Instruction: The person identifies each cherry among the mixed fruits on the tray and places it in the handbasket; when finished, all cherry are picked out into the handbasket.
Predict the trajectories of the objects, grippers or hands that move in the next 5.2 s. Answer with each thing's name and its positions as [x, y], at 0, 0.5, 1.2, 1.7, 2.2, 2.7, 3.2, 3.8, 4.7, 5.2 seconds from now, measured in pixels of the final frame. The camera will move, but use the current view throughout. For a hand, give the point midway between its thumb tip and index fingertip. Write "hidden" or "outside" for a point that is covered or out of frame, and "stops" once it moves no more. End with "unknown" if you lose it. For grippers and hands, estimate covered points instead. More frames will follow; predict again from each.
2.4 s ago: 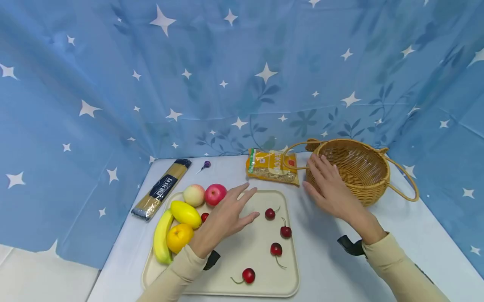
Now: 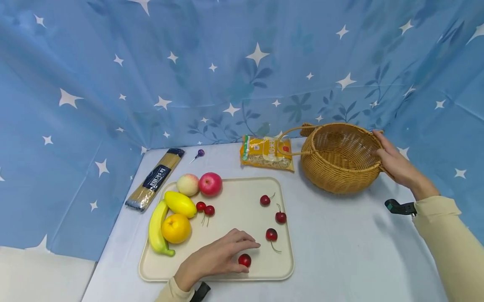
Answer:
red cherry: [244, 260] [245, 260] [250, 247] [254, 220] [269, 198] [293, 174] [319, 154] [333, 147] hidden hidden
left hand: [258, 261] [253, 267] [256, 252] [261, 225] [277, 203] [301, 178] [326, 156] [342, 147] stops

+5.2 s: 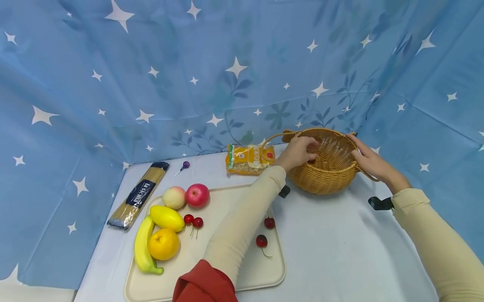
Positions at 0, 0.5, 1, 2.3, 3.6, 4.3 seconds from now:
left hand: [323, 151] [309, 164] [284, 184] [204, 213] [195, 221] [198, 217]

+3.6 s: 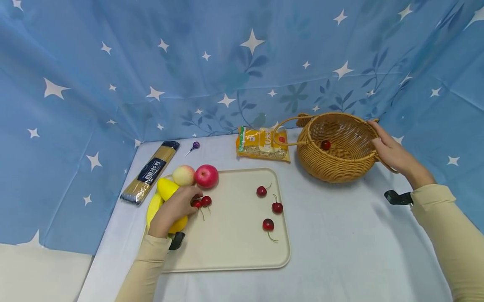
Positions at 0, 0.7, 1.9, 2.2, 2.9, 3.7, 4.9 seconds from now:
red cherry: [197, 203] [199, 197] [209, 175] [219, 162] [248, 145] [296, 138] [331, 140]
left hand: [204, 204] [206, 200] [214, 177] [222, 164] [253, 147] [301, 139] [339, 141]

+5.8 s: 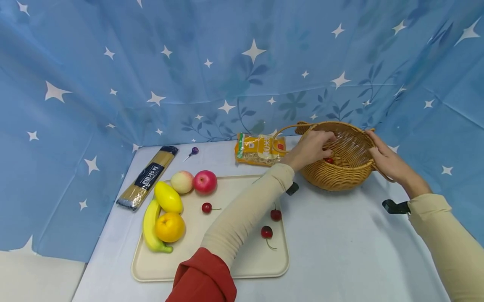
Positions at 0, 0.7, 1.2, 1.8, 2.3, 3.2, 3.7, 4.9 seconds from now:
red cherry: [206, 208] [206, 208] [206, 208] [206, 208] [206, 208] [206, 208] [206, 208] [206, 197]
left hand: [339, 146] [322, 143] [304, 150] [279, 165] [252, 184] [222, 195] [215, 204] [211, 197]

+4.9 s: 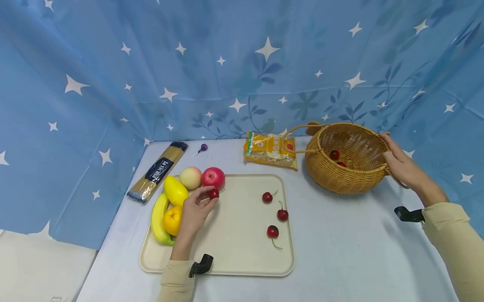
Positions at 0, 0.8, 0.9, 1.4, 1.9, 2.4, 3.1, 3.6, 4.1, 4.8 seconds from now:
red cherry: [214, 194] [204, 178] [204, 177] [208, 164] [222, 153] [238, 140] [266, 133] [284, 132] [307, 130] [338, 141]
left hand: [220, 194] [207, 178] [207, 177] [210, 165] [225, 153] [241, 141] [271, 135] [291, 133] [314, 131] [346, 142]

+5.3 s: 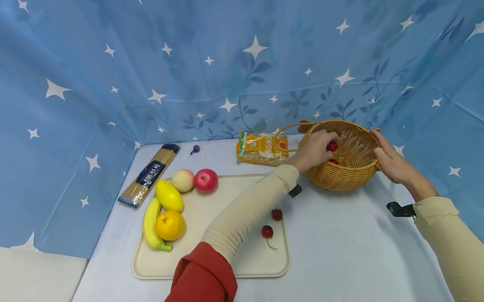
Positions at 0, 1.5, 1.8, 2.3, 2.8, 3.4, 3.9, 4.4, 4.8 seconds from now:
red cherry: [333, 146] [343, 161] stops
red cherry: [261, 197] [261, 197] [261, 197] [261, 197] [261, 197] [261, 197] [260, 196] [261, 193] [262, 186]
left hand: [340, 147] [325, 160] [310, 164] [273, 176] [269, 188] [268, 198] [267, 198] [268, 195] [268, 188]

